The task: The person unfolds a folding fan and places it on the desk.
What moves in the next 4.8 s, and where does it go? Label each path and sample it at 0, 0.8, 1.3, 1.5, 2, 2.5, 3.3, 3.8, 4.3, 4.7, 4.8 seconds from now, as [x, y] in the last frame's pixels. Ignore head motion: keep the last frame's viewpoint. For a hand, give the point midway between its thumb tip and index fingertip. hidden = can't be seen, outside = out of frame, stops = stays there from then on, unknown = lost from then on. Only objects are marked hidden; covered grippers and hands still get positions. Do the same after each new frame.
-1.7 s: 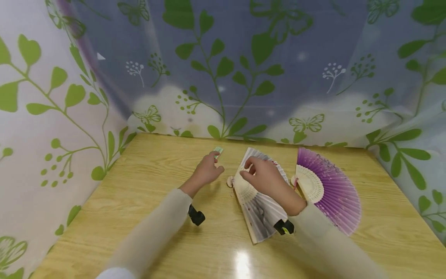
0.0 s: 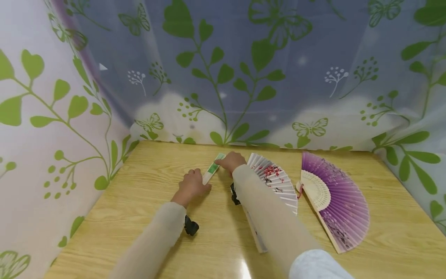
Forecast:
green folding fan: [210, 172] [208, 174] [208, 177] [208, 177] [211, 166] [216, 161] [227, 182] [230, 189] [231, 189] [230, 186] [230, 184]
left hand: [206, 178] [206, 182] [207, 184] [206, 183] [209, 175] [217, 166] [225, 186] [228, 193] [229, 194] [228, 190] [227, 188]
right hand: [221, 164] [219, 166] [218, 165] [218, 165] [218, 156] [222, 148] [230, 163] [236, 171] stops

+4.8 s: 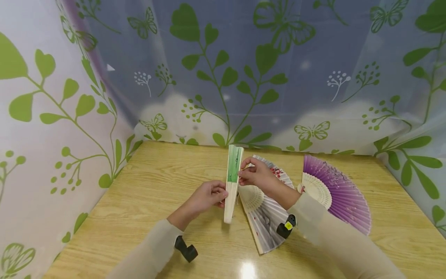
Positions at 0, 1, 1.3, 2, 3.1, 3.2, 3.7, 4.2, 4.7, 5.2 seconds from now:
green folding fan: [233, 182] [230, 164] [231, 163] [229, 162] [223, 153] [222, 152] [219, 151] [216, 149] [214, 148] [218, 149]
left hand: [229, 189] [221, 175] [221, 175] [218, 174] [213, 167] [212, 167] [211, 167] [207, 166] [201, 163] [200, 161]
right hand: [240, 169] [242, 171] [243, 171] [245, 171] [247, 174] [247, 174] [248, 172] [249, 175] [246, 181] [245, 189]

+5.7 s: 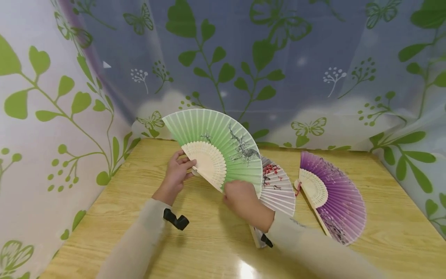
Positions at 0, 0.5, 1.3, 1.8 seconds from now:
green folding fan: [216, 147] [211, 162] [198, 188] [198, 189]
left hand: [194, 154] [188, 157] [179, 173] [178, 179]
right hand: [230, 194] [207, 204] [176, 223] [175, 223]

